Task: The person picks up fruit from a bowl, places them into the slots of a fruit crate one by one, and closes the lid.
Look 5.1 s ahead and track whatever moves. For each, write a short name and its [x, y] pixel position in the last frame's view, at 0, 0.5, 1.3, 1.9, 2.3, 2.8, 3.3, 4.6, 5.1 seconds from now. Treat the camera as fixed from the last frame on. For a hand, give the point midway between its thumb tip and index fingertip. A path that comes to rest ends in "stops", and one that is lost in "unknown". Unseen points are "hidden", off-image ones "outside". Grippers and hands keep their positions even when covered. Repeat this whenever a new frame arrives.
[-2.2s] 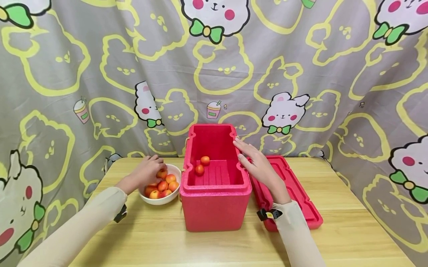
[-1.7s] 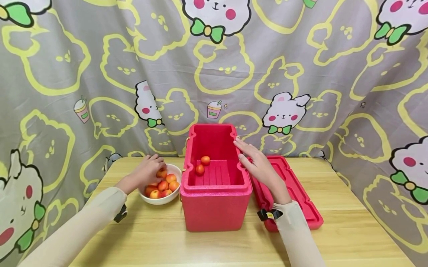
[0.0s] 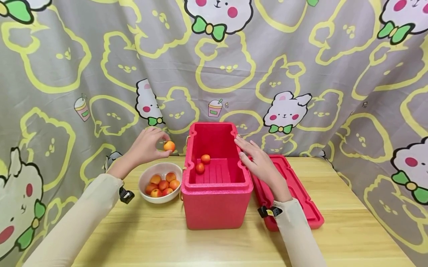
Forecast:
yellow-orange apricot: [169, 146] [178, 138] [207, 143] [215, 147] [216, 150] [205, 180] stops
left hand: [169, 147] [180, 140] [205, 141] [212, 147] [212, 149] [212, 150] [208, 148] [171, 162] [171, 174]

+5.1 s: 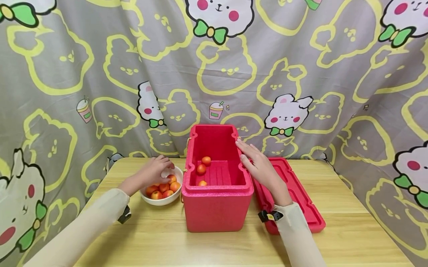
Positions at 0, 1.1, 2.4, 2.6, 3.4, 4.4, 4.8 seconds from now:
orange-red apricot: [172, 179] [170, 178] [167, 170] [166, 165] [167, 144] [200, 137] [207, 141]
left hand: [172, 176] [170, 180] [168, 172] [167, 168] [167, 145] [198, 136] [206, 141]

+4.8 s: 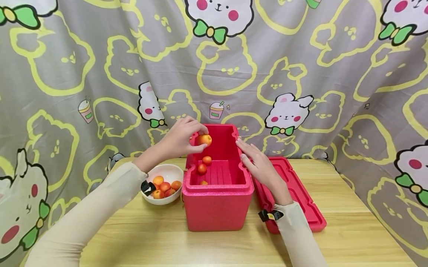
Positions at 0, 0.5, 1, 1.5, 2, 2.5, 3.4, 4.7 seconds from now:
orange-red apricot: [205, 139] [208, 146] [216, 163] stops
left hand: [206, 140] [211, 146] [212, 150] [211, 150] [205, 148] [185, 147] [177, 180] [177, 180]

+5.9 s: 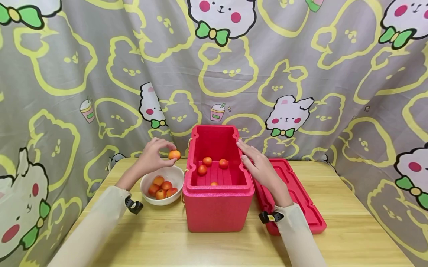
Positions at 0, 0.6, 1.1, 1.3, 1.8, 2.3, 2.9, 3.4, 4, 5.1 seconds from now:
orange apricot: [174, 155] [179, 140] [193, 135] [200, 137] [211, 143] [213, 151] [203, 175] stops
left hand: [175, 156] [179, 142] [194, 136] [201, 137] [212, 146] [215, 154] [210, 151] [195, 146] [180, 164] [175, 188]

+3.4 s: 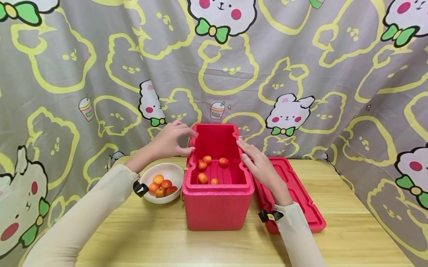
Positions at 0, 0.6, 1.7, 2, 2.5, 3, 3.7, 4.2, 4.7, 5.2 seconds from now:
reddish apricot: [171, 190] [171, 190] [173, 187] [176, 183] [175, 181] [175, 179] [172, 167] [170, 163] [171, 155] [174, 146]
left hand: [194, 144] [179, 162] [174, 186] [176, 184] [175, 183] [176, 180] [173, 170] [171, 165] [171, 157] [174, 147]

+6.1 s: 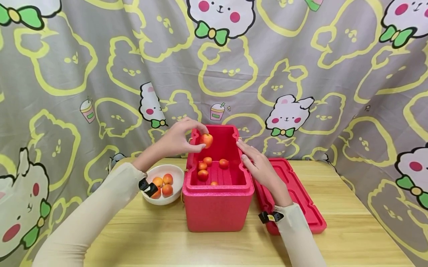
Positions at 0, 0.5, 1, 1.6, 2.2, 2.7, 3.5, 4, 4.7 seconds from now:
reddish apricot: [207, 139] [216, 154] [215, 158] hidden hidden hidden hidden hidden hidden
left hand: [205, 141] [216, 155] [214, 159] [211, 154] [197, 148] [177, 160] [169, 175] [169, 178] [170, 180]

